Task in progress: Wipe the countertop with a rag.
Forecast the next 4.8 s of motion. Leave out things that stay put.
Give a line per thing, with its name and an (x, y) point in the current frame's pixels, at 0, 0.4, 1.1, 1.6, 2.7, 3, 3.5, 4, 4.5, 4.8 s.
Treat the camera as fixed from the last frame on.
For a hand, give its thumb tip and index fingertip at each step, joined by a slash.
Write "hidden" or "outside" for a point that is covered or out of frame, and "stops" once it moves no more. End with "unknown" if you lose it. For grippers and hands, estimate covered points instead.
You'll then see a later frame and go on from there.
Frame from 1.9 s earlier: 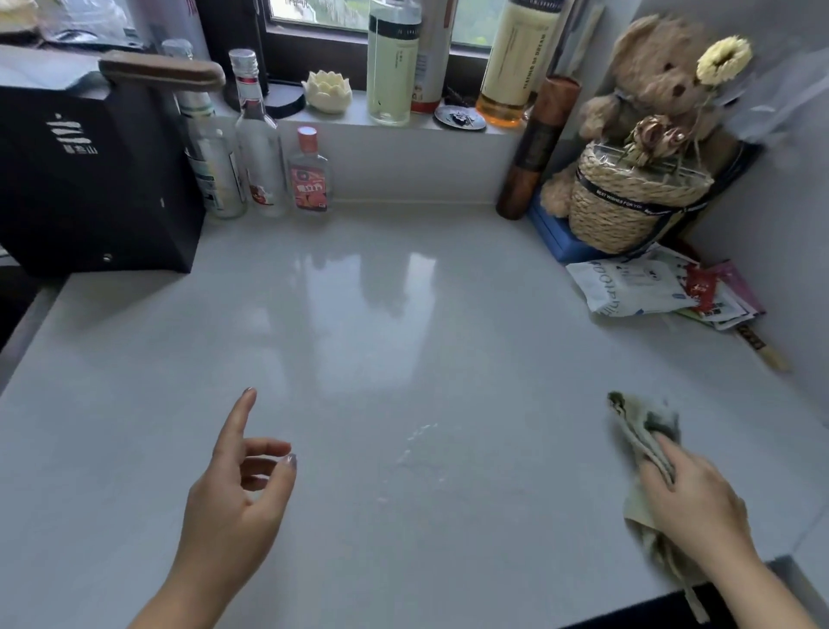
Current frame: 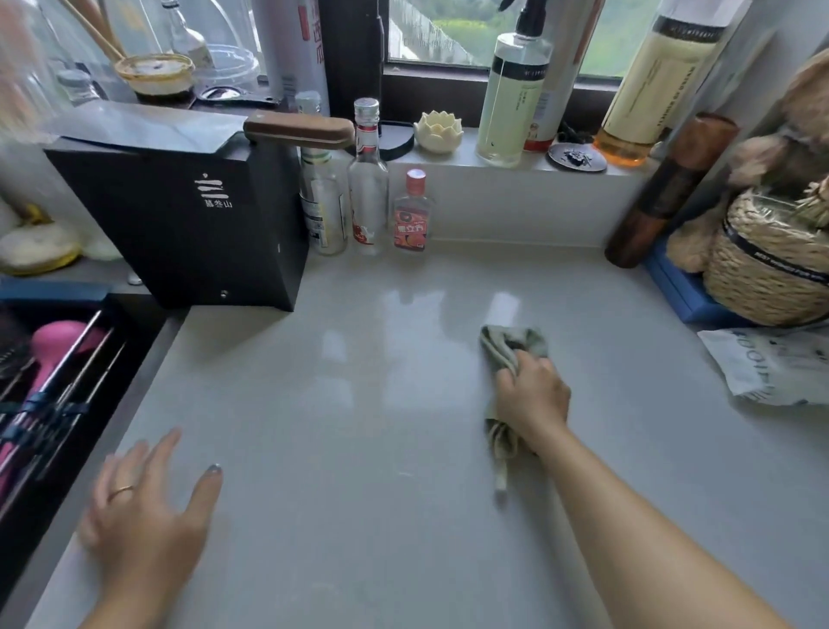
gray-green rag: (508, 376) (589, 317) (355, 327) (369, 309) (520, 446) (346, 463) outside (340, 603) (115, 501) (30, 470)
left hand: (218, 470)/(183, 439) (340, 412)/(309, 374) (307, 439)/(279, 393) (207, 491)/(183, 437) (153, 538)/(135, 465) (198, 583)/(181, 493) outside/(193, 611) outside/(93, 572) outside outside
right hand: (506, 368)/(510, 357) (600, 297)/(596, 294) (349, 322)/(356, 314) (366, 282)/(370, 285) (517, 417)/(512, 418) (335, 482)/(345, 448) outside/(741, 615) (330, 623)/(365, 547) (104, 510)/(145, 451) (56, 446)/(24, 437)

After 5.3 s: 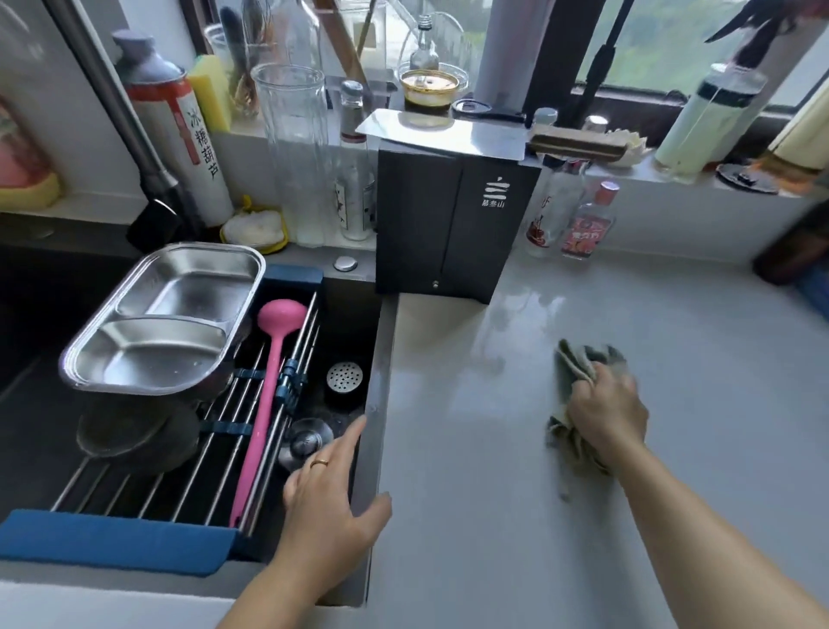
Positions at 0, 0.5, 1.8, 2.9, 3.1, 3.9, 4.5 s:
gray-green rag: (576, 392) (457, 356) (363, 427) (527, 360) (580, 367) (518, 347) (462, 438)
left hand: (392, 483)/(362, 402) (399, 462)/(369, 388) (330, 417)/(326, 354) (437, 426)/(418, 373) (423, 430)/(402, 375) (404, 419)/(377, 369) (445, 441)/(417, 379)
right hand: (584, 386)/(587, 372) (472, 333)/(455, 334) (369, 460)/(373, 436) (534, 361)/(537, 333) (583, 361)/(588, 331) (528, 324)/(541, 316) (463, 456)/(465, 447)

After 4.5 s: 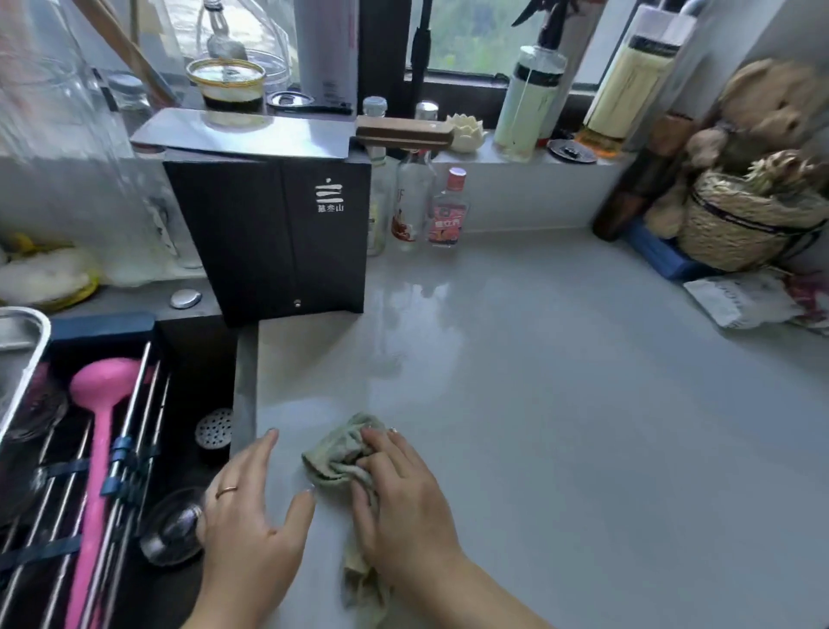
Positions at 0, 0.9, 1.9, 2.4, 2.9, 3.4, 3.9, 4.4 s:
gray-green rag: (350, 473) (545, 308) (574, 297) outside (751, 406) outside (673, 542) outside
left hand: (316, 495)/(283, 424) (495, 398)/(445, 356) (588, 371)/(537, 315) unknown
right hand: (353, 494)/(355, 482) (555, 288)/(559, 279) (587, 274)/(570, 262) outside (757, 389)/(729, 364) outside (680, 559)/(647, 510) outside

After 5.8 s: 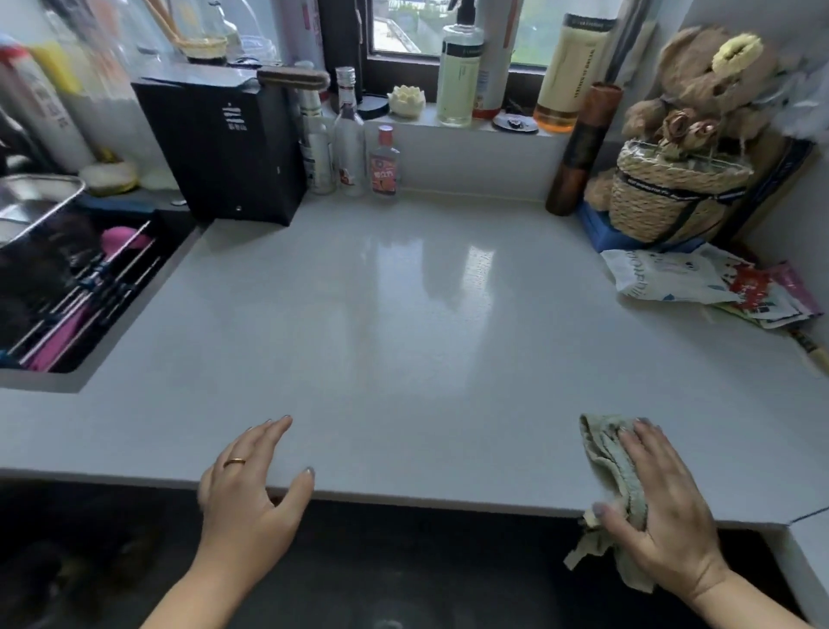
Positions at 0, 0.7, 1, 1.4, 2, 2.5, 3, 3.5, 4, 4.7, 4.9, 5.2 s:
gray-green rag: (614, 480) (192, 435) outside outside (171, 399) (392, 338) (140, 291) (398, 257) (356, 252) (389, 227) (460, 244) (352, 226)
left hand: (309, 475)/(293, 418) (30, 440)/(30, 402) outside outside (112, 408)/(136, 354) (195, 401)/(200, 366) (101, 309)/(121, 290) (205, 292)/(206, 267) (234, 291)/(226, 258) (249, 285)/(247, 262) (244, 280)/(243, 266) (245, 281)/(238, 263)
right hand: (581, 482)/(609, 444) (237, 546)/(269, 421) (64, 491)/(103, 371) outside/(30, 372) (247, 422)/(245, 377) (397, 330)/(430, 303) (155, 312)/(165, 285) (430, 262)/(436, 246) (374, 263)/(391, 239) (417, 231)/(423, 216) (484, 241)/(496, 233) (368, 227)/(375, 211)

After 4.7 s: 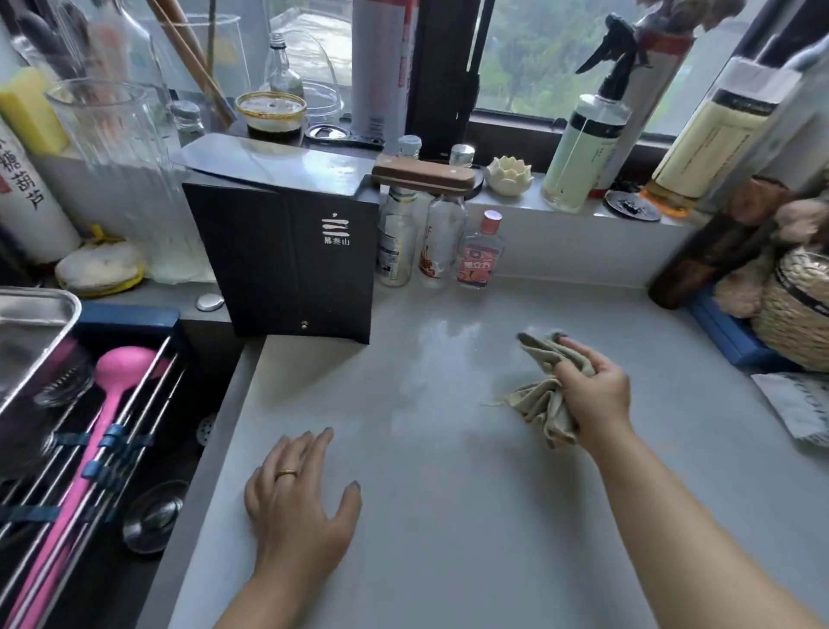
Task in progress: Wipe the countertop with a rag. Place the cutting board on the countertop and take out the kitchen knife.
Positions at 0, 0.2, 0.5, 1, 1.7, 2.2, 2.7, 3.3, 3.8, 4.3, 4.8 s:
gray-green rag: (548, 386) (611, 390) (469, 371) (281, 415) (685, 546) outside outside outside stops
left hand: (354, 485)/(330, 427) (353, 485)/(322, 430) (354, 487)/(316, 428) (278, 499)/(249, 413) (626, 570)/(587, 471) outside/(727, 518) outside/(754, 545) outside unknown
right hand: (555, 369)/(555, 342) (619, 366)/(623, 349) (467, 344)/(467, 317) (270, 415)/(264, 375) (789, 555)/(767, 514) outside outside unknown

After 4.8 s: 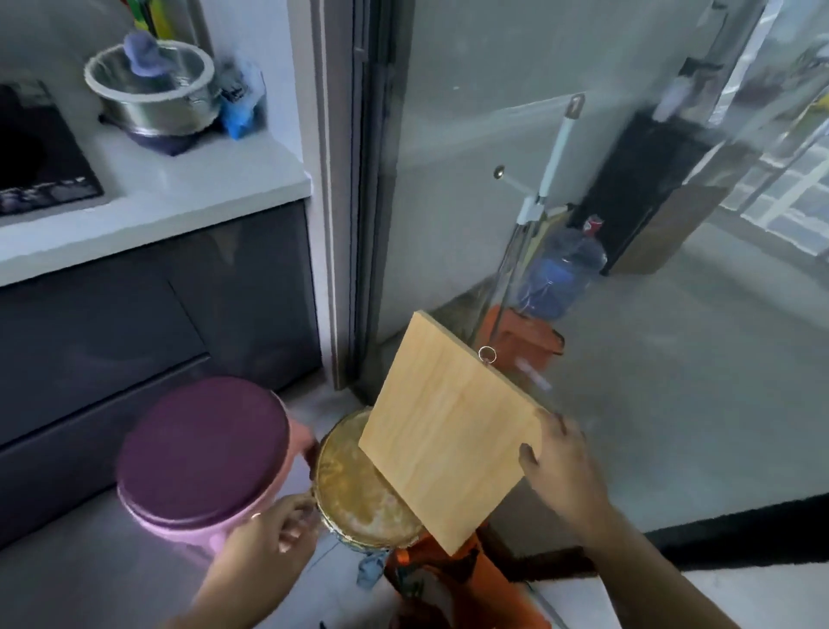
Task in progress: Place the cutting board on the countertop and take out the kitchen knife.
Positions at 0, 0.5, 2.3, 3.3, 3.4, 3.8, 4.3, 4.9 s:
wooden cutting board: (449, 431) (431, 443) hidden hidden hidden hidden hidden hidden
left hand: (318, 532)/(325, 505) (328, 591)/(335, 555) unknown
right hand: (521, 441)/(538, 407) (497, 429)/(494, 402) unknown

